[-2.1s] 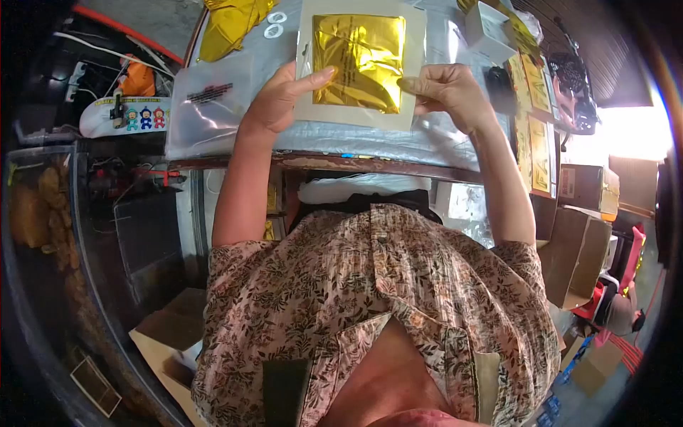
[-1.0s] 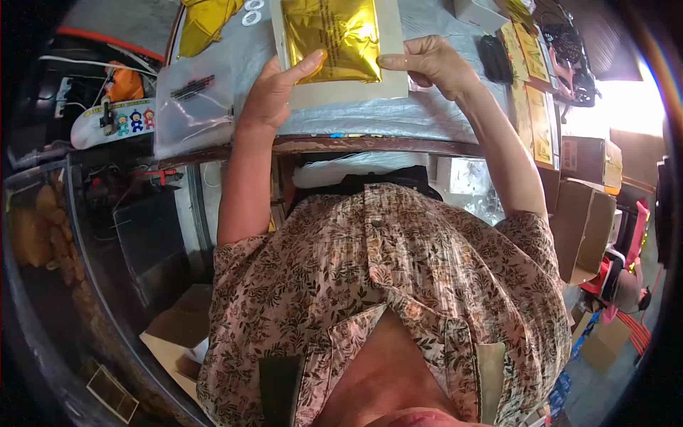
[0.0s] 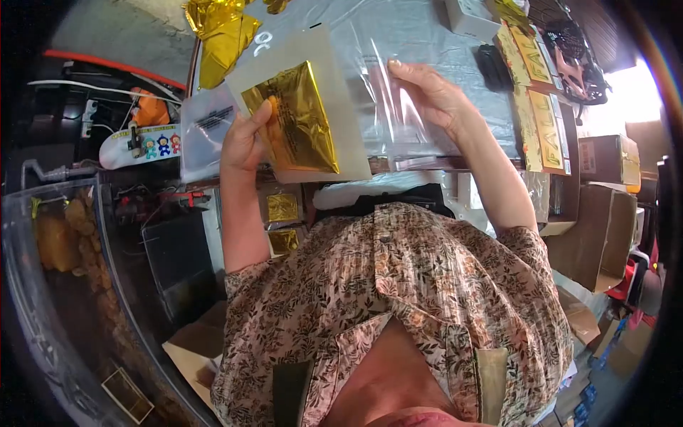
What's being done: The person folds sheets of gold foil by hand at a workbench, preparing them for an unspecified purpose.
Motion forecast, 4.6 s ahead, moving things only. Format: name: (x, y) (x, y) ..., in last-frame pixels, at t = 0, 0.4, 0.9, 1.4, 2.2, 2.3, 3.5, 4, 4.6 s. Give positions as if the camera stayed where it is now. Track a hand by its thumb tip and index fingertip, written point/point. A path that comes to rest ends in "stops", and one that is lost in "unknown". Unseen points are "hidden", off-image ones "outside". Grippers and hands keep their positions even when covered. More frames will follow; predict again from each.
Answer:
packet of folded gold foil on card: (297, 115) (229, 145) (228, 142) (204, 183) (204, 192) (210, 180) (385, 90) (374, 96) (379, 92)
clear plastic bag: (384, 96) (382, 89) (306, 65) (224, 120) (220, 121) (215, 130) stops
left hand: (260, 105)/(267, 83) (206, 143)/(206, 129) (196, 163)/(200, 141) (175, 209)/(179, 189) (181, 214)/(181, 201) (184, 203)/(185, 190) (303, 50)/(326, 39) (319, 49)/(333, 45) (324, 51)/(332, 49)
right hand: (395, 57)/(370, 70) (411, 49)/(410, 53) outside/(322, 0) (226, 84)/(231, 84) (218, 100)/(240, 85) (224, 99)/(247, 79) (432, 56)/(425, 62) (420, 29)/(412, 34) (408, 35)/(406, 37)

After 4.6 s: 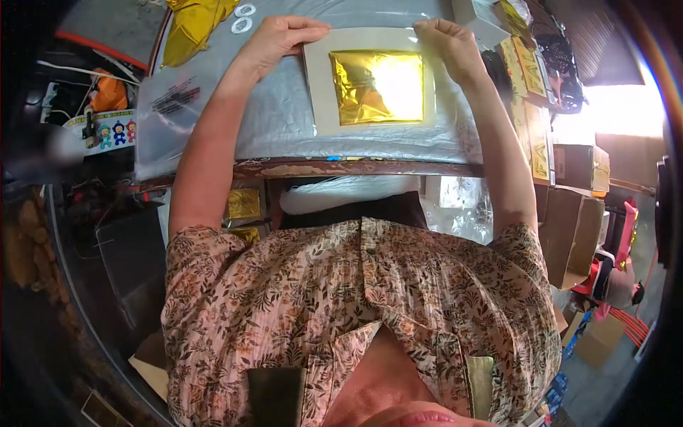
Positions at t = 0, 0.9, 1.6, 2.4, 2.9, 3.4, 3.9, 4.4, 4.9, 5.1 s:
packet of folded gold foil on card: (376, 84) (369, 92) (359, 103) (372, 97) (381, 91) (312, 129) (228, 254) (241, 239) (248, 241) (248, 241)
left hand: (322, 30)/(328, 29) (318, 47)/(332, 40) (304, 70)/(329, 51) (280, 77)/(313, 54) (274, 106)/(294, 80) (297, 232)/(282, 196) (250, 254)/(248, 253) (260, 205)/(253, 200) (123, 216)/(111, 210) (192, 48)/(193, 28)
right hand: (417, 27)/(413, 29) (412, 56)/(409, 49) (343, 72)/(354, 41) (397, 81)/(403, 49) (401, 63)/(418, 48) (368, 70)/(357, 54) (275, 238)/(269, 221) (337, 228)/(331, 217) (344, 134)/(337, 121) (358, 42)/(354, 43)

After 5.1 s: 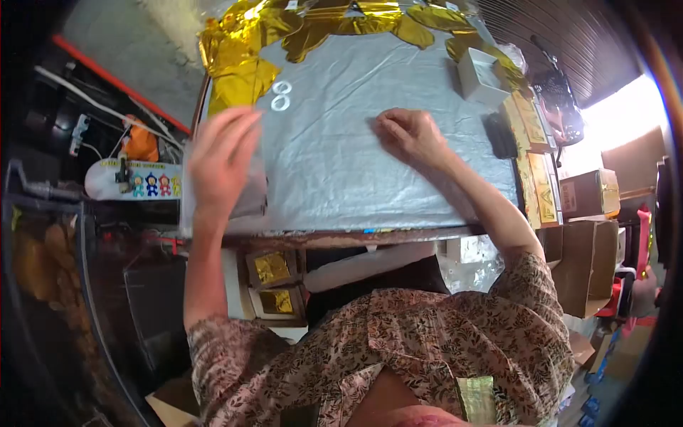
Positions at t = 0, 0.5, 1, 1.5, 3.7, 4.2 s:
gold foil letter A balloon: (352, 19) (367, 9) (371, 7) outside (381, 125) (396, 133)
left hand: (252, 132)/(254, 115) (405, 39)/(404, 36) (406, 33)/(403, 29) outside (279, 12)/outside (392, 161)/(381, 119)
right hand: (385, 126)/(381, 126) (386, 121)/(380, 117) (384, 120)/(380, 115) (376, 34)/(382, 20) (435, 101)/(432, 102) (440, 66)/(432, 48)

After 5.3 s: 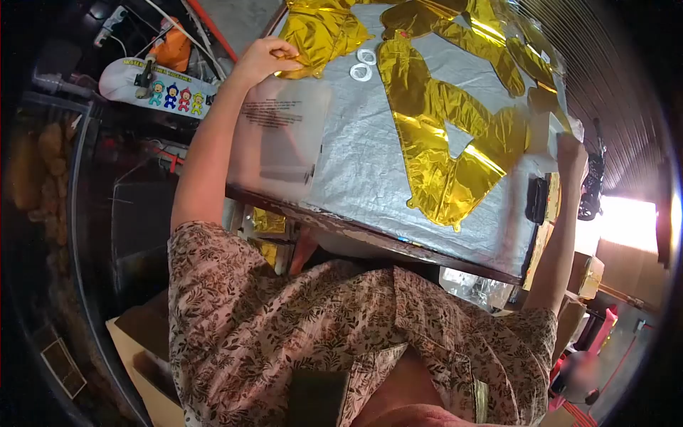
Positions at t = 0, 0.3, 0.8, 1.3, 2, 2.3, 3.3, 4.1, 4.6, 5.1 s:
long gold foil letter balloon: (320, 32) (321, 34) (311, 40) (313, 43) (310, 45) (309, 33) hidden (447, 144) (447, 144) (445, 127)
left hand: (296, 63)/(294, 53) (295, 54)/(292, 51) (308, 29)/(307, 24) (281, 49)/(283, 43) (295, 24)/(295, 27) outside/(289, 1) unknown
right hand: (558, 135)/(561, 133) (471, 69)/(468, 53) (292, 55)/(309, 41) (320, 24)/(318, 33) (303, 37)/(312, 36) (317, 27)/(320, 27) unknown

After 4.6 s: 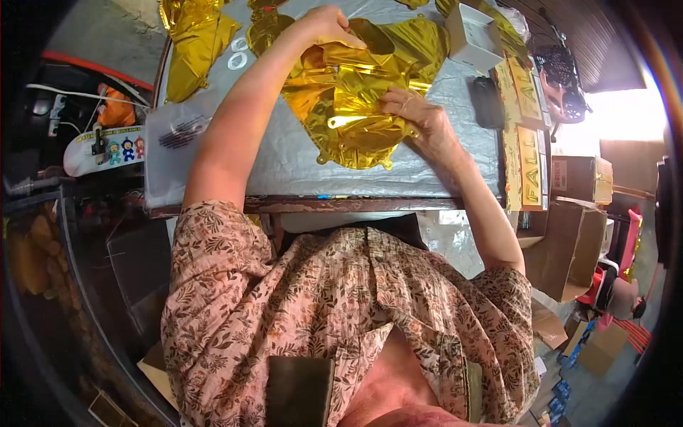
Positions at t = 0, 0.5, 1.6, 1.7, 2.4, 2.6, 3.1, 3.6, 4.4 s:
long gold foil letter balloon: (363, 85) (349, 67) (335, 72) (335, 73) (363, 94) (352, 94) (357, 95) (356, 99) (347, 111)
left hand: (354, 44)/(336, 24) outside (314, 78)/(307, 46) (315, 78)/(308, 46) (315, 79)/(314, 50) (306, 96)/(300, 59) (314, 117)/(298, 74) (329, 83)/(331, 58) (327, 86)/(326, 60)
right hand: (398, 122)/(383, 107) (394, 128)/(375, 100) (374, 7)/(385, 1) (373, 3)/(382, 2) (388, 30)/(391, 2) (379, 100)/(368, 72) (355, 133)/(366, 91) (338, 174)/(326, 136) (357, 133)/(351, 122)

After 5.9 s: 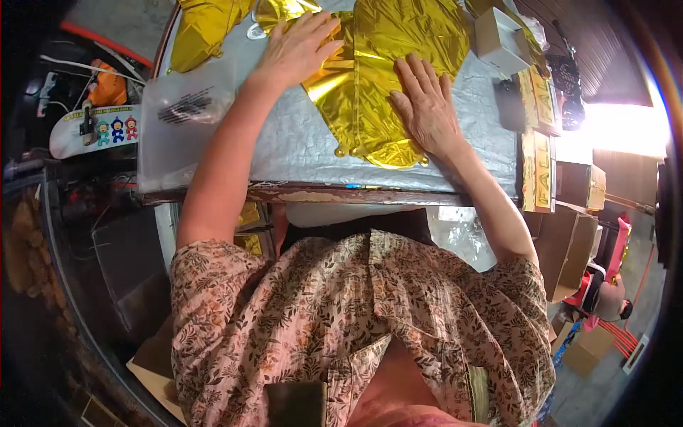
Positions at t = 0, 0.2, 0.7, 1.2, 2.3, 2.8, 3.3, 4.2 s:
long gold foil letter balloon: (400, 69) (398, 68) (391, 63) (397, 57) (399, 56) (395, 58) (381, 85) (385, 58)
left hand: (335, 49)/(336, 22) (321, 56)/(319, 28) (333, 53)/(331, 24) (261, 20)/(254, 2) (241, 13)/(238, 8) (318, 29)/(309, 6) (318, 36)/(310, 18) (319, 38)/(313, 16)

